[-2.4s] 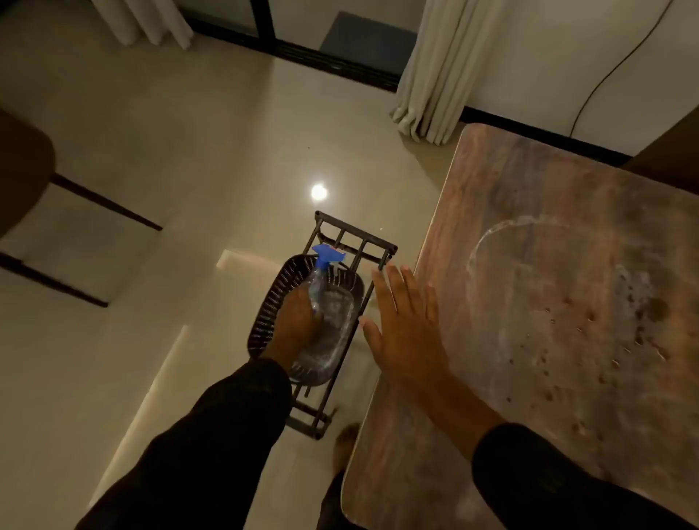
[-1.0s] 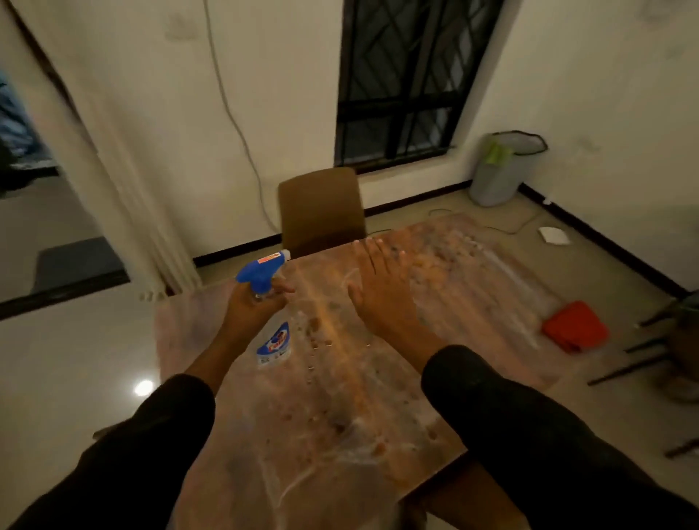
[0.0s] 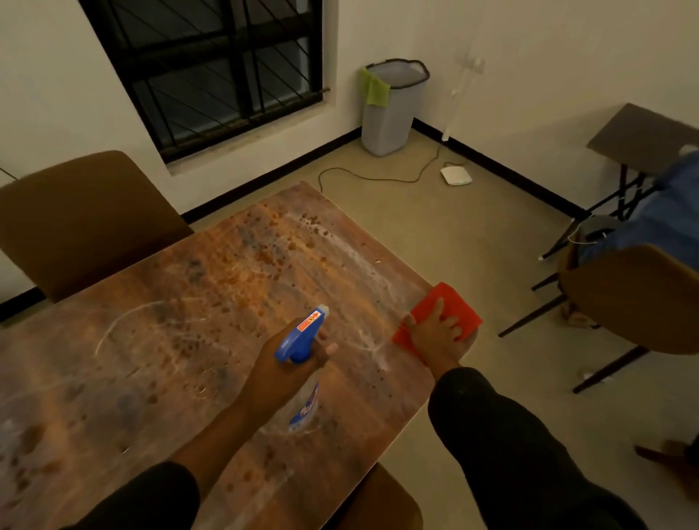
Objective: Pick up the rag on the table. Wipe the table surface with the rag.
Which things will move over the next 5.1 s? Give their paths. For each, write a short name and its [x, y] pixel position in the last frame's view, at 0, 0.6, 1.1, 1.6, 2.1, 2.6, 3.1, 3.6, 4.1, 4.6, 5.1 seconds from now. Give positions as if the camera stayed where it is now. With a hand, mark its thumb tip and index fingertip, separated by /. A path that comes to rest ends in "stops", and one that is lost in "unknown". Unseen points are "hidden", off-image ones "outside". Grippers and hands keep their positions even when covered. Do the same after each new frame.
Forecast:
clear spray bottle with blue nozzle: [303, 372] [201, 391] outside outside outside outside outside outside outside outside outside
red rag: [439, 319] [319, 337] outside outside outside outside outside outside outside outside outside
left hand: [333, 347]/[321, 350] [229, 351]/[221, 358] outside outside outside outside outside outside outside outside outside
right hand: [406, 312]/[441, 300] [304, 321]/[330, 311] [62, 367]/[94, 342] outside outside outside outside outside outside outside outside

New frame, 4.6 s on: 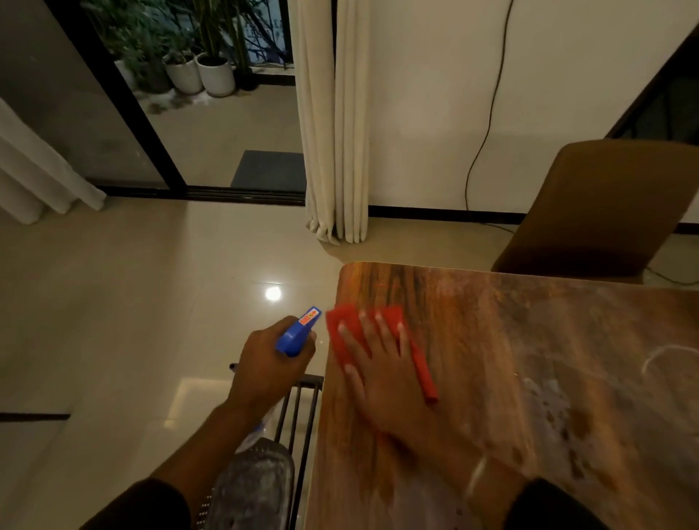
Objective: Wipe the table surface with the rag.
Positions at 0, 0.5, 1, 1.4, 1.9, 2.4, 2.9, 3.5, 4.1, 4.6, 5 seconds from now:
clear spray bottle with blue nozzle: [273, 382] [311, 364] [317, 345] [349, 340] [409, 353] [473, 344] [521, 337] [576, 347] [625, 359] [688, 389] [694, 385]
red rag: [377, 355] [436, 300] [460, 352] [473, 409] [508, 306] [543, 349] [590, 443] [629, 464] [643, 384] outside outside
left hand: [314, 337]/[310, 341] [356, 324]/[354, 319] [363, 310]/[357, 304] [407, 285]/[393, 292] [465, 304]/[448, 303] [524, 295]/[522, 304] [570, 292]/[572, 298] [631, 295]/[607, 299] [665, 311]/[670, 321] outside outside
right hand: [346, 363]/[348, 322] [413, 286]/[420, 259] [428, 339]/[439, 305] [436, 402]/[449, 356] [480, 296]/[491, 265] [510, 336]/[522, 299] [549, 434]/[557, 382] [588, 458]/[596, 403] [613, 375]/[618, 335] [691, 360]/[690, 325] outside

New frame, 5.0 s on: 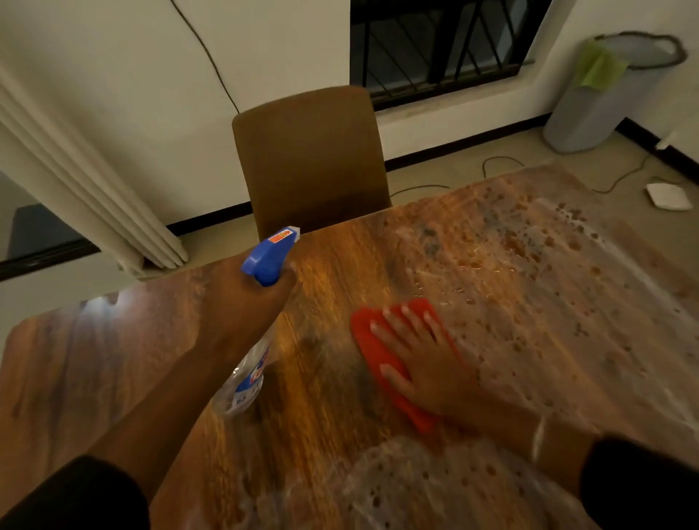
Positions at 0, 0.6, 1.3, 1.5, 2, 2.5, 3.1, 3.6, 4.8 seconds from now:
clear spray bottle with blue nozzle: [255, 328] [254, 331] [307, 332] [368, 317] [443, 276] [446, 259] [492, 252] [493, 259] [516, 233]
red rag: [405, 358] [333, 290] [448, 299] [459, 339] [537, 280] [574, 253] [533, 293] [600, 257] [580, 204]
left hand: [285, 266]/[279, 276] [290, 265]/[280, 272] [336, 276]/[335, 281] [407, 267]/[403, 274] [496, 223]/[481, 222] [489, 218]/[483, 210] [533, 208]/[516, 216] [514, 224]/[513, 237] [541, 191]/[533, 199]
right hand: [382, 367]/[376, 322] [301, 298]/[293, 265] [422, 298]/[423, 263] [437, 343]/[429, 304] [511, 269]/[521, 244] [558, 247]/[557, 221] [512, 294]/[506, 262] [578, 248]/[583, 226] [558, 199]/[567, 180]

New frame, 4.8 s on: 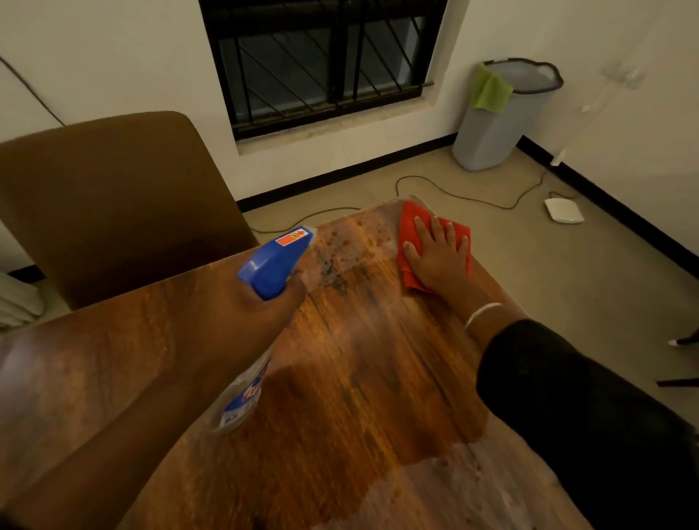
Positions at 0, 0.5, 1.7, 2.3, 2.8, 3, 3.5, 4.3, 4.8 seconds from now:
clear spray bottle with blue nozzle: [256, 337] [281, 326] [61, 377] [160, 338] [240, 293] [238, 288] [254, 288] [231, 306] [303, 354]
red rag: [433, 247] [408, 255] [225, 337] [320, 253] [357, 230] [413, 208] [397, 213] [388, 252] [447, 297]
left hand: [297, 270]/[284, 284] [333, 262]/[318, 282] [95, 277]/[95, 292] [206, 259]/[201, 269] [282, 224]/[269, 235] [275, 220]/[271, 231] [291, 227]/[281, 243] [255, 241]/[253, 246] [365, 290]/[337, 317]
right hand: [408, 243]/[420, 219] [385, 250]/[392, 224] [189, 346]/[184, 307] [301, 249]/[309, 223] [340, 234]/[344, 214] [403, 201]/[415, 188] [386, 211]/[392, 191] [375, 249]/[372, 223] [434, 293]/[435, 262]

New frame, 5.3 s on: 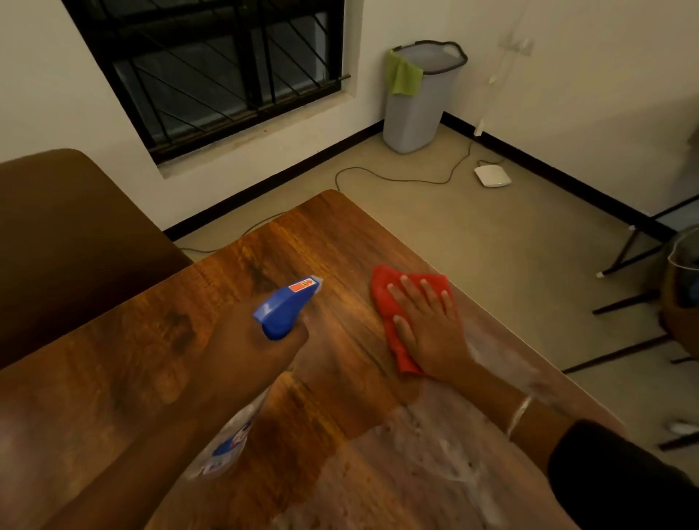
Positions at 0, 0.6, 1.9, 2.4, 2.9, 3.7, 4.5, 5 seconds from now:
clear spray bottle with blue nozzle: [251, 382] [254, 441] outside outside outside outside outside outside
red rag: [415, 317] [418, 322] [562, 408] [553, 421] [467, 459] [439, 385] outside [544, 497]
left hand: [303, 323]/[287, 336] [316, 375]/[298, 390] outside outside outside [387, 494]/[361, 511] outside [522, 500]/[505, 497]
right hand: [398, 315]/[394, 285] [402, 321]/[398, 290] [545, 396]/[546, 367] [529, 409]/[530, 376] [443, 468]/[445, 413] [412, 383]/[419, 344] outside/[451, 495] [504, 496]/[511, 438]

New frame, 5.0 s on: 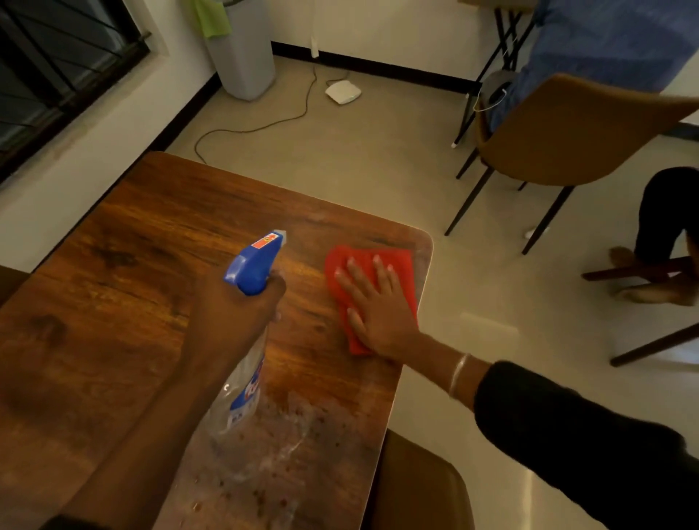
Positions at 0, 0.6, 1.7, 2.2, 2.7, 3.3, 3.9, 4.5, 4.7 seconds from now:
clear spray bottle with blue nozzle: [242, 341] [255, 329] [182, 344] [84, 427] [55, 519] [125, 525] outside outside outside
red rag: [372, 295] [399, 263] [312, 218] [291, 379] [290, 400] [286, 412] [191, 397] [225, 447] [209, 432]
left hand: [281, 276]/[273, 280] [291, 268]/[284, 276] [204, 282]/[196, 297] [111, 348]/[97, 369] [79, 427]/[66, 448] [159, 424]/[155, 437] outside outside outside
right hand: [348, 307]/[342, 270] [369, 268]/[378, 235] [282, 234]/[283, 201] [281, 427]/[240, 390] [296, 446]/[250, 417] [285, 459]/[248, 423] [153, 450]/[149, 385] [187, 485]/[176, 427] [171, 463]/[163, 418]

